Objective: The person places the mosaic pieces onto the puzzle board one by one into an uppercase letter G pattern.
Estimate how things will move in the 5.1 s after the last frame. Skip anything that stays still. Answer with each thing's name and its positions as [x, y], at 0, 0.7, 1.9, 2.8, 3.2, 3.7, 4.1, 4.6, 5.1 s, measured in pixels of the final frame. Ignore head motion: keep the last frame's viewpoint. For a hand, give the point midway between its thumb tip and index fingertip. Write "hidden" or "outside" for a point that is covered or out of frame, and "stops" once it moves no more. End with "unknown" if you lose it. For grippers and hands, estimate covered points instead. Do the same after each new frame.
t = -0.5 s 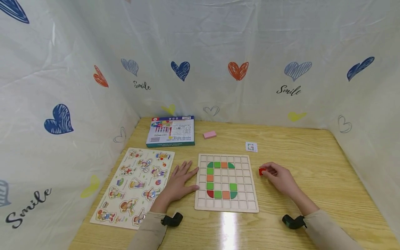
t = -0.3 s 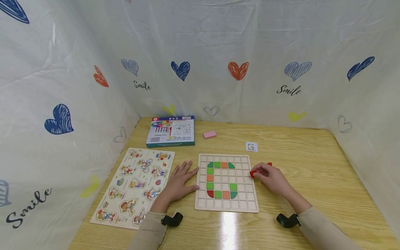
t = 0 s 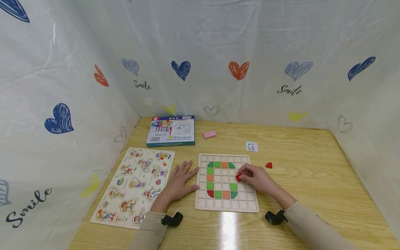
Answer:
red quarter-circle mosaic piece: [269, 165] [269, 165] [269, 165] [269, 165] [269, 166] [264, 167] [243, 172] [227, 177] [225, 179]
right hand: [238, 177] [230, 178] [230, 181] [267, 164] [270, 168] [264, 168] [243, 173] [225, 179] [223, 181]

